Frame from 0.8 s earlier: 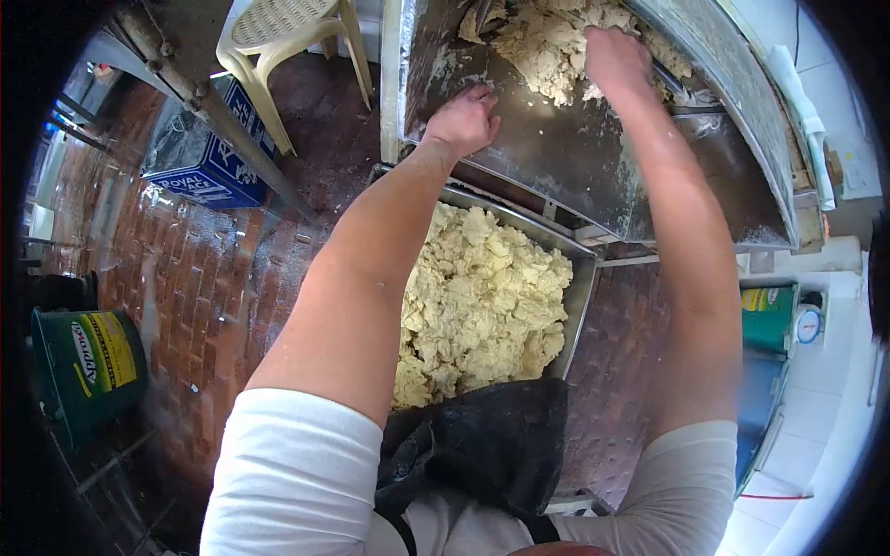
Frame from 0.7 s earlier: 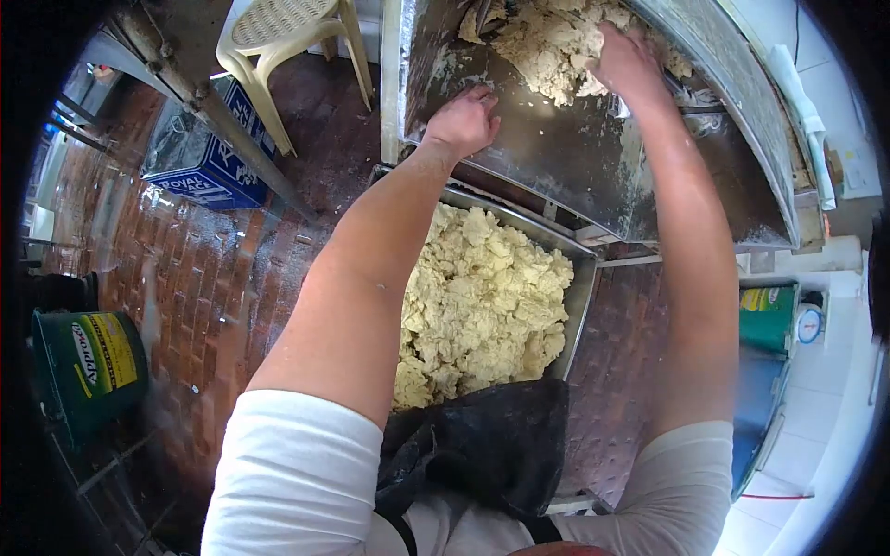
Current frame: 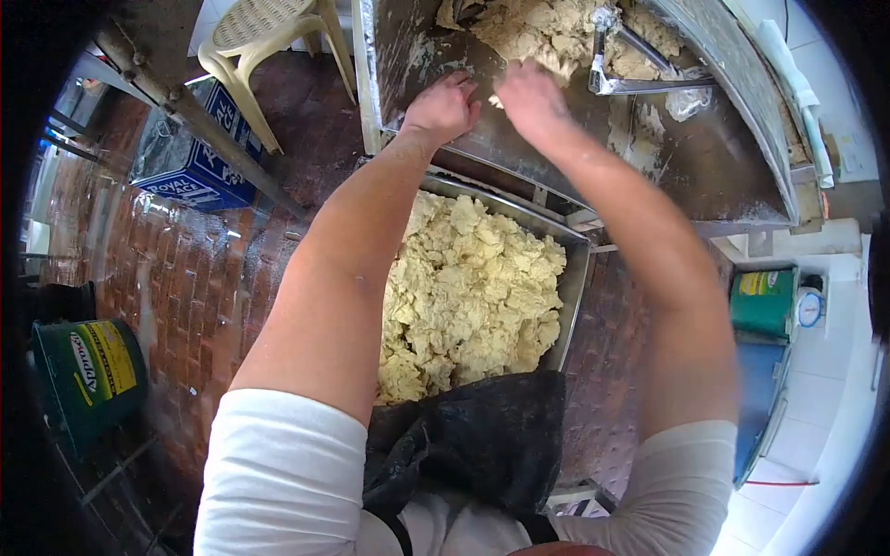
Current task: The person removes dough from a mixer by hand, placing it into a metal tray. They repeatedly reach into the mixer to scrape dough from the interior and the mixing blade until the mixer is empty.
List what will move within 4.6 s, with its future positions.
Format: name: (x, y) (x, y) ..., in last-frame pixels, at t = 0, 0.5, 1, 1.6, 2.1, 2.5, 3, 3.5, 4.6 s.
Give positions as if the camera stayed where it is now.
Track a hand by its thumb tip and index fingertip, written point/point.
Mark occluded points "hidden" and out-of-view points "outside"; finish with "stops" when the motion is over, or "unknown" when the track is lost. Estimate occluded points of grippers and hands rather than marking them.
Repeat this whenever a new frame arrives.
clump of pale dough: (512, 89) (521, 98) (521, 98) (521, 98) (521, 98) (521, 98) (527, 116) (524, 106) hidden
left hand: (478, 98)/(474, 78) (475, 99)/(471, 79) (475, 98)/(472, 78) (475, 100)/(472, 78) (475, 99)/(472, 79) (477, 100)/(473, 79) (476, 99)/(473, 79) (477, 99)/(474, 79) (451, 80)/(448, 60)
right hand: (521, 96)/(512, 82) outside outside (534, 45)/(528, 43) outside (514, 57)/(532, 12) (510, 86)/(536, 49) (520, 103)/(532, 75) (472, 70)/(486, 44)

